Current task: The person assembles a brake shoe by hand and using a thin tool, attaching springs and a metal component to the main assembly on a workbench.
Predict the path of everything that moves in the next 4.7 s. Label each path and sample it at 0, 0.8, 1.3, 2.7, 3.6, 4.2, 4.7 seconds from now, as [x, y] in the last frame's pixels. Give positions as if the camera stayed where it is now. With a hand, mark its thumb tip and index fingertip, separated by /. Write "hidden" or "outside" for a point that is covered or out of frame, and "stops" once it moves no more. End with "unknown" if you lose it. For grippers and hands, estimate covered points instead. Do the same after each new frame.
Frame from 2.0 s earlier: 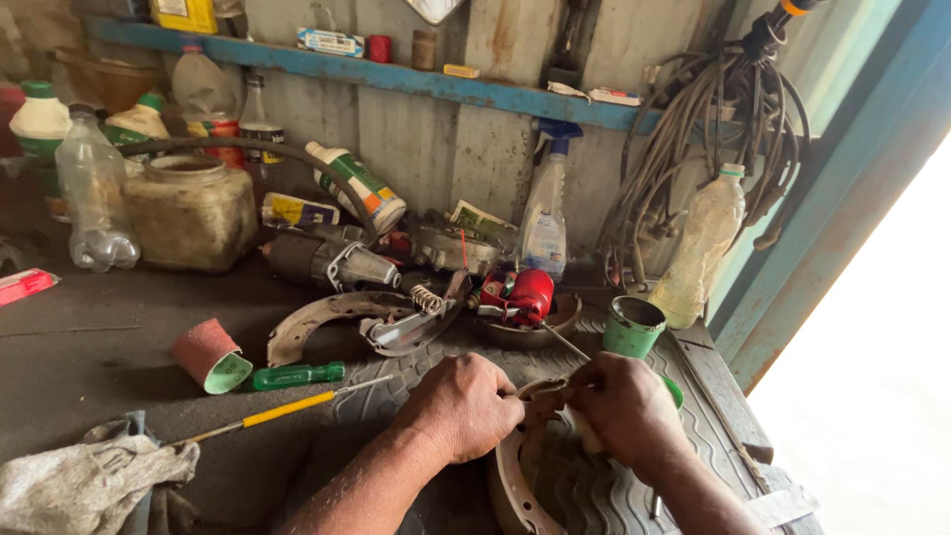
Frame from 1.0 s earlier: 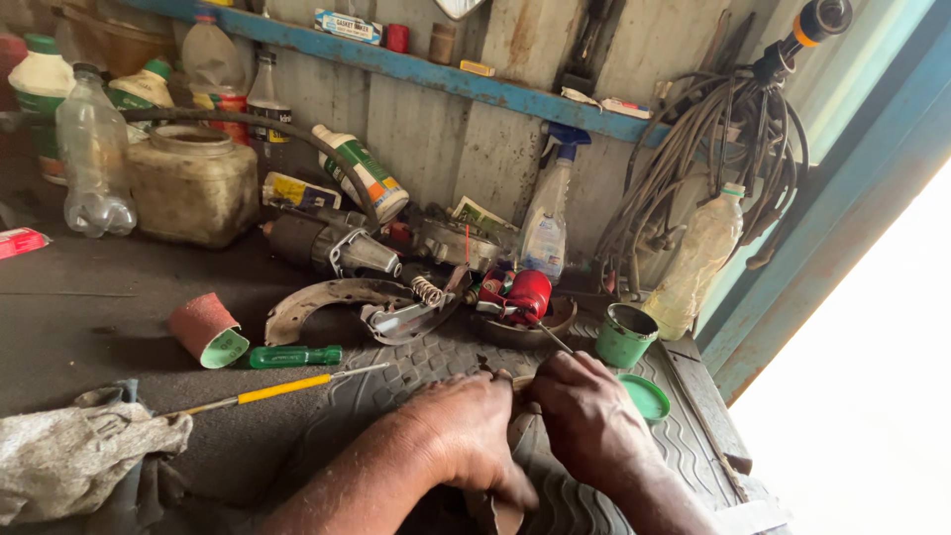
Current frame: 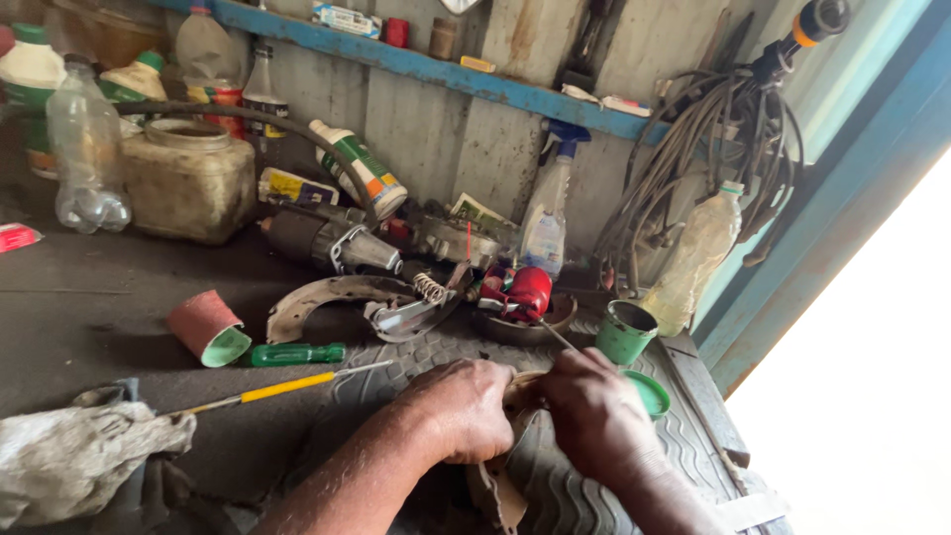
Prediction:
rusty brake shoe with lever: [490, 468] [507, 434] [504, 431] [511, 428] [508, 428] [502, 417] [517, 369]
tan folded sandpaper piece: [523, 383] [538, 382] hidden [541, 397] [538, 385] [566, 384] [587, 384]
left hand: [485, 429]/[498, 400] [499, 437]/[505, 402] [502, 450]/[505, 406] [516, 485]/[510, 386] [513, 495]/[504, 381] [511, 475]/[499, 405] [512, 321]/[500, 322]
right hand: [557, 401]/[536, 399] [565, 390]/[548, 385] [602, 373]/[587, 365] [552, 400]/[547, 385] [554, 384]/[550, 371] [555, 361]/[555, 345] [587, 374]/[595, 370]

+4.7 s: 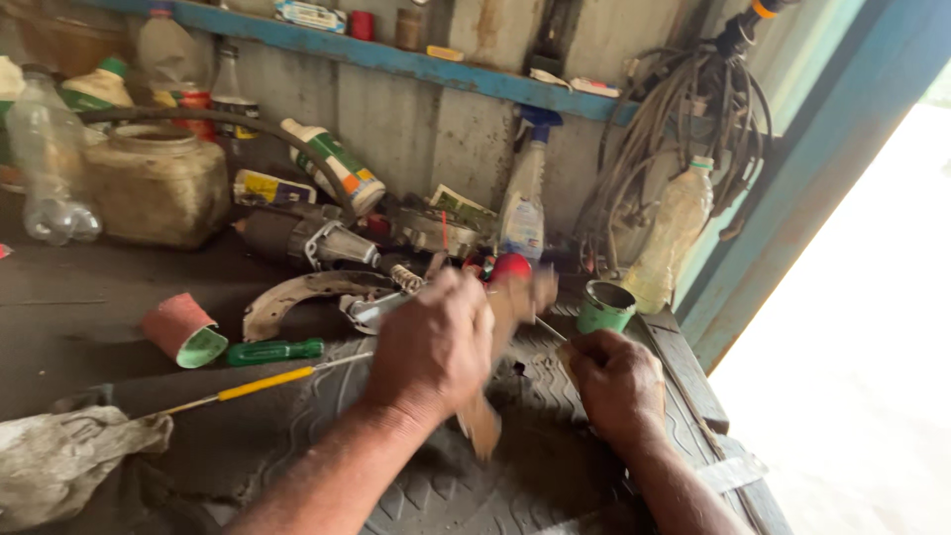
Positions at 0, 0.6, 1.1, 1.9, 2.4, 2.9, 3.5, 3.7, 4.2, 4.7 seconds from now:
rusty brake shoe with lever: [493, 349] [497, 354] [470, 392] [474, 368] [476, 390] [435, 397] [438, 404] stops
tan folded sandpaper piece: [568, 361] [575, 353] [573, 349] [522, 367] [500, 364] [546, 356] [526, 431] [518, 445] [531, 468] [531, 463]
left hand: [486, 302]/[475, 304] [490, 312]/[494, 282] [473, 337]/[460, 311] [463, 323]/[460, 312] [500, 327]/[495, 317] [473, 350]/[487, 349] [472, 361]/[470, 365] [469, 363]/[464, 368] stops
right hand: [566, 351]/[575, 348] [583, 348]/[588, 338] [577, 343]/[585, 339] [517, 346]/[508, 353] [482, 370]/[479, 371] [548, 348]/[537, 352] [534, 430]/[522, 423] [535, 456]/[512, 442] [560, 491]/[532, 473] [563, 491]/[527, 477]

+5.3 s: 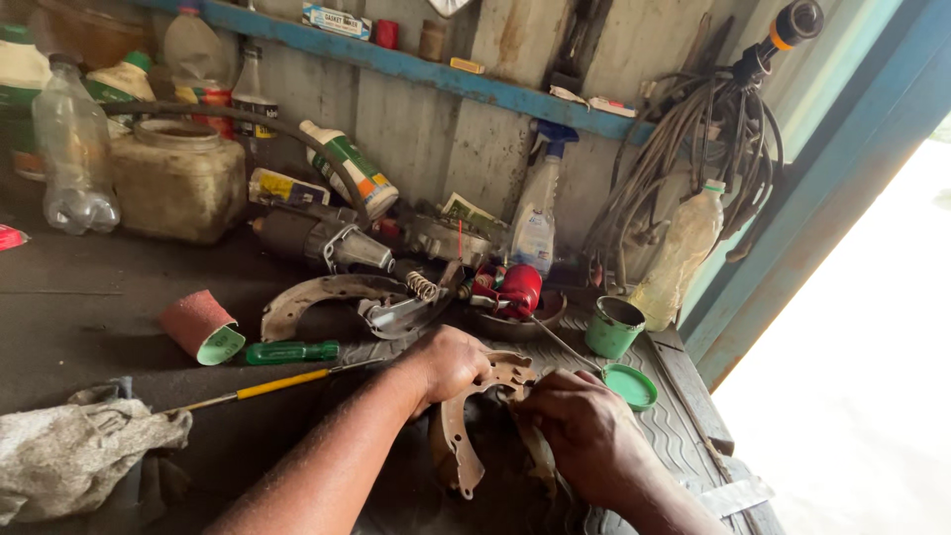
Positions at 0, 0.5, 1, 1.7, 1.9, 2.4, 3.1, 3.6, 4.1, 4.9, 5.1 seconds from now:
rusty brake shoe with lever: [455, 412] [447, 409] [428, 418] [440, 428] [436, 427] [435, 429] [433, 431] [435, 427] [434, 426] [418, 432] [412, 437]
tan folded sandpaper piece: [520, 409] [532, 423] [601, 379] [536, 417] [534, 418] [528, 422] [539, 424] [597, 437] [609, 429] [624, 420] [598, 402]
left hand: [484, 373]/[484, 378] [474, 370]/[485, 361] [481, 387]/[497, 383] [487, 394]/[505, 386] [488, 398]/[503, 397] [486, 398]/[509, 386] [480, 404]/[505, 391] [488, 398]/[502, 394] [484, 398]/[509, 391] [486, 392]/[451, 401] [485, 411]/[469, 398]
right hand: [536, 422]/[523, 410] [531, 448]/[542, 435] [598, 383]/[602, 380] [566, 424]/[537, 406] [566, 429]/[538, 410] [554, 435]/[518, 422] [565, 438]/[542, 425] [599, 435]/[584, 420] [604, 422]/[603, 416] [617, 404]/[625, 404] [593, 394]/[599, 390]

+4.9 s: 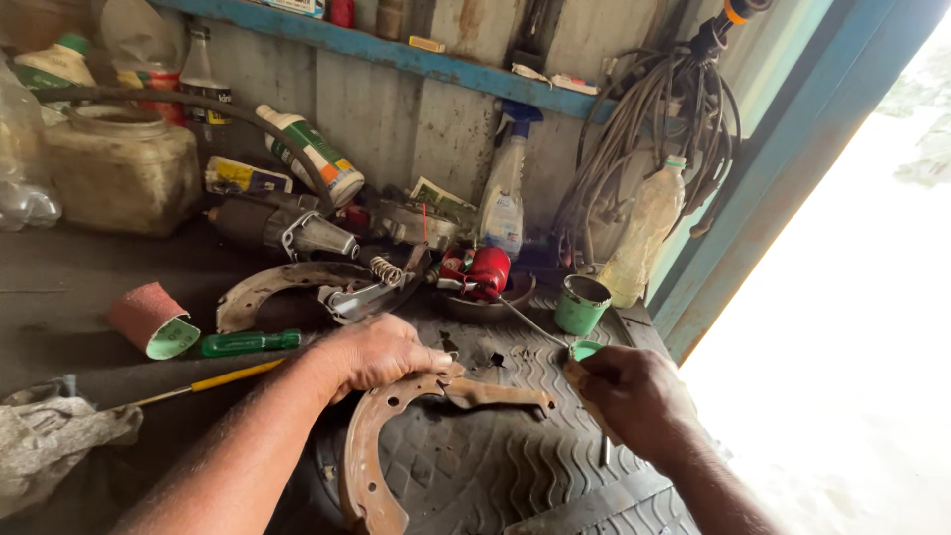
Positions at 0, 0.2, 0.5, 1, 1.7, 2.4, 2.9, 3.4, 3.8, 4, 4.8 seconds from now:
tan folded sandpaper piece: [582, 386] [556, 370] [530, 394] [478, 393] [459, 394] [569, 367] [538, 382] [480, 392] [470, 390] [483, 392] [449, 392]
left hand: [445, 368]/[412, 380] [443, 387]/[429, 375] [441, 387]/[430, 381] [441, 387]/[432, 377] [445, 385]/[425, 384] [440, 385]/[430, 382] [440, 385]/[427, 380] [444, 387]/[435, 377] [448, 382]/[426, 382] [442, 390]/[422, 382] [452, 355]/[429, 372]
right hand: [574, 371]/[583, 370] [550, 363]/[557, 359] [536, 394]/[527, 383] [509, 391]/[483, 383] [494, 396]/[476, 393] [569, 365]/[580, 369] [533, 368]/[545, 376] [501, 376]/[494, 371] [498, 382]/[482, 381] [506, 380]/[492, 370] [470, 403]/[459, 396]

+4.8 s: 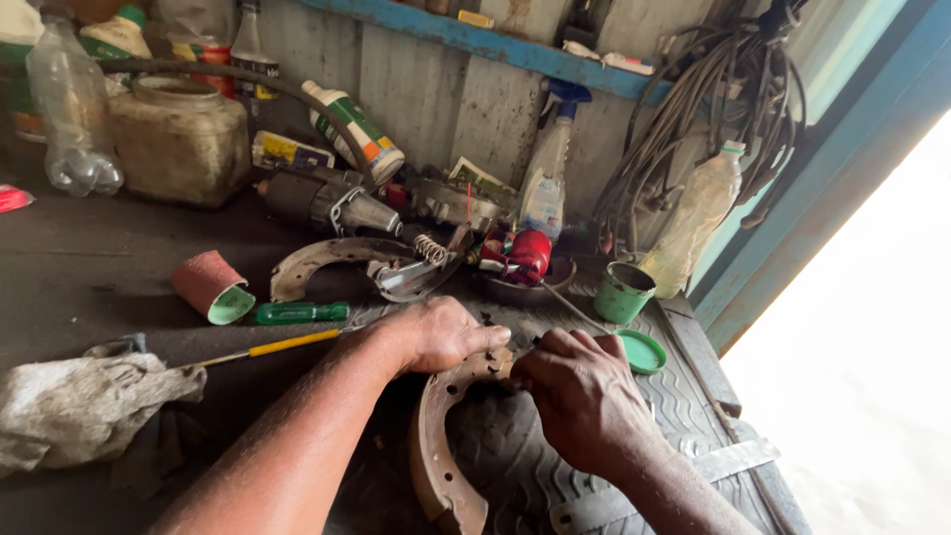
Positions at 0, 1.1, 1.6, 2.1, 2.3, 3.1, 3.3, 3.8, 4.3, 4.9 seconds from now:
rusty brake shoe with lever: [438, 398] [440, 390] [444, 386] [451, 391] [459, 417] [459, 417] [459, 417] [418, 427] [422, 420] [427, 415]
tan folded sandpaper piece: [514, 372] [541, 376] [528, 370] [581, 426] [588, 453] [725, 497] stops
dirty grey rag: [92, 404] [92, 404] [92, 404] [92, 404] [92, 404] [668, 270] [708, 306] [524, 374] [495, 374] [471, 365]
left hand: [506, 335]/[478, 351] [506, 333]/[471, 346] [505, 332]/[479, 343] [519, 327]/[469, 313] [494, 309]/[453, 287] [531, 252]/[528, 191] [658, 299]/[611, 235] [463, 353]/[466, 337] [485, 355]/[479, 351] [453, 333]/[455, 340]
right hand: [528, 385]/[517, 377] [553, 374]/[559, 371] [531, 363]/[541, 367] [564, 414]/[558, 405] [568, 435]/[553, 423] [642, 327]/[610, 246] [641, 324]/[622, 288] [534, 395]/[510, 389] [529, 392]/[520, 353] [486, 380]/[488, 363]

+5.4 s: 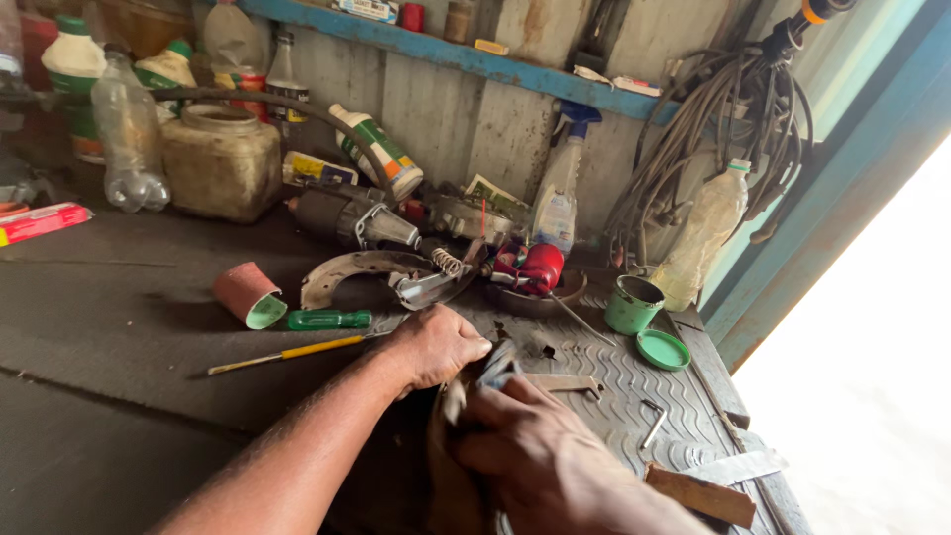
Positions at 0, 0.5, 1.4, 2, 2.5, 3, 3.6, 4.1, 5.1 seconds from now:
rusty brake shoe with lever: [441, 424] [453, 454] [445, 431] [442, 427] [452, 406] [444, 455] [450, 397] [479, 410] [499, 338]
dirty grey rag: [475, 389] [449, 388] [464, 395] [455, 393] [531, 396] [461, 439] [524, 488] [484, 466] [617, 386]
left hand: [487, 352]/[472, 362] [486, 347]/[473, 354] [476, 344]/[479, 347] [485, 351]/[476, 358] [483, 356]/[470, 361] [463, 354]/[470, 351] [486, 346]/[477, 353] [511, 376]/[493, 379] [461, 271]/[484, 279]
right hand: [493, 490]/[473, 471] [466, 428]/[463, 409] [495, 413]/[476, 382] [491, 441]/[460, 414] [553, 415]/[526, 382] [473, 426]/[465, 417] [590, 488]/[540, 451] [486, 491]/[481, 456] [617, 408]/[608, 347]

